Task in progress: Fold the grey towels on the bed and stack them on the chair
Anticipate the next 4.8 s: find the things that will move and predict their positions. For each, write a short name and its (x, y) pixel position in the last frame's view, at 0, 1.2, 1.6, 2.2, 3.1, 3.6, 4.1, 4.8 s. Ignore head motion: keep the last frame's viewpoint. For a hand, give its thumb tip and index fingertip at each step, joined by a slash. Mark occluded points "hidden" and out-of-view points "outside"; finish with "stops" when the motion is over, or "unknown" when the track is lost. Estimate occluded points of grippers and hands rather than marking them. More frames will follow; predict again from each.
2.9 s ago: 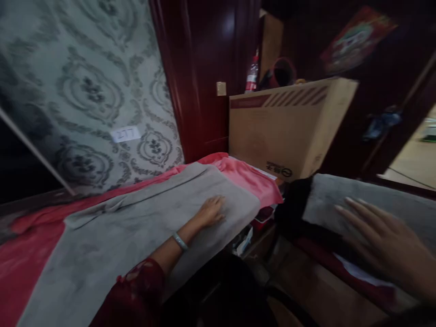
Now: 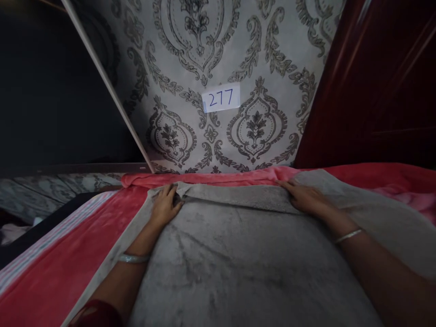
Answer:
grey towel: (249, 250) (253, 240) (257, 237) (254, 237) (250, 242) stops
left hand: (181, 201)/(179, 188) (161, 184)/(159, 178) (158, 183)/(161, 181) (165, 184)/(158, 175) (177, 185)/(172, 179) stops
right hand: (295, 198)/(277, 182) (338, 178)/(342, 183) unknown

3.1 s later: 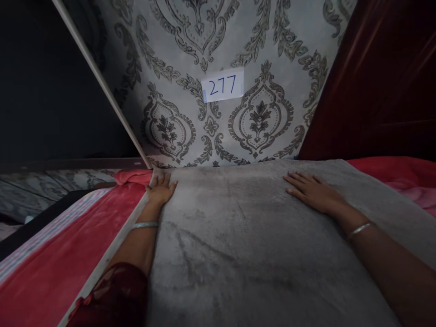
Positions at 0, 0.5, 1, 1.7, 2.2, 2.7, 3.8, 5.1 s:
left hand: (175, 181)/(169, 175) (175, 181)/(169, 174) (175, 180)/(169, 174) (175, 180)/(169, 175) (241, 213)/(243, 191) (238, 211)/(236, 189) (194, 184)/(187, 177) (104, 284)/(108, 256)
right hand: (286, 189)/(281, 177) (314, 178)/(317, 169) (318, 178)/(319, 169) (317, 178)/(320, 170) (261, 199)/(254, 181) (259, 203)/(252, 186) (260, 201)/(252, 187) (253, 286)/(251, 249)

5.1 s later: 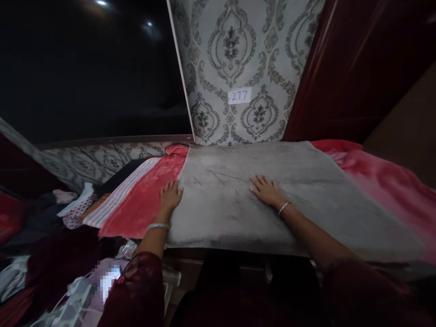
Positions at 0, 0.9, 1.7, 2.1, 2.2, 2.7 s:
grey towel: (255, 189) (255, 189) (255, 189) (255, 189) (255, 189) (236, 186)
right hand: (251, 188)/(250, 179) (310, 191)/(311, 180) (277, 220)/(269, 202) (259, 214)/(251, 200) (268, 207)/(261, 198) (350, 175)/(347, 174)

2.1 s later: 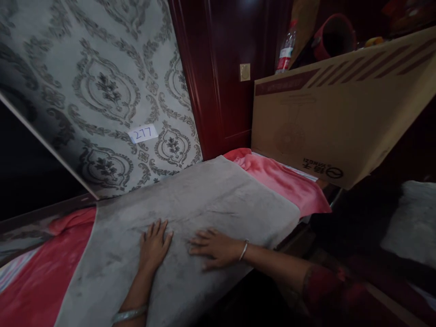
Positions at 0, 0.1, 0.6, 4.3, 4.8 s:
grey towel: (183, 229) (183, 229) (182, 228) (202, 225) (195, 232)
left hand: (168, 233)/(165, 222) (168, 233)/(166, 222) (168, 233)/(166, 222) (85, 277)/(84, 268) (121, 261)/(124, 251)
right hand: (203, 264)/(190, 250) (208, 249)/(199, 241) (254, 179)/(253, 178) (254, 184)/(251, 179) (243, 190)/(236, 187)

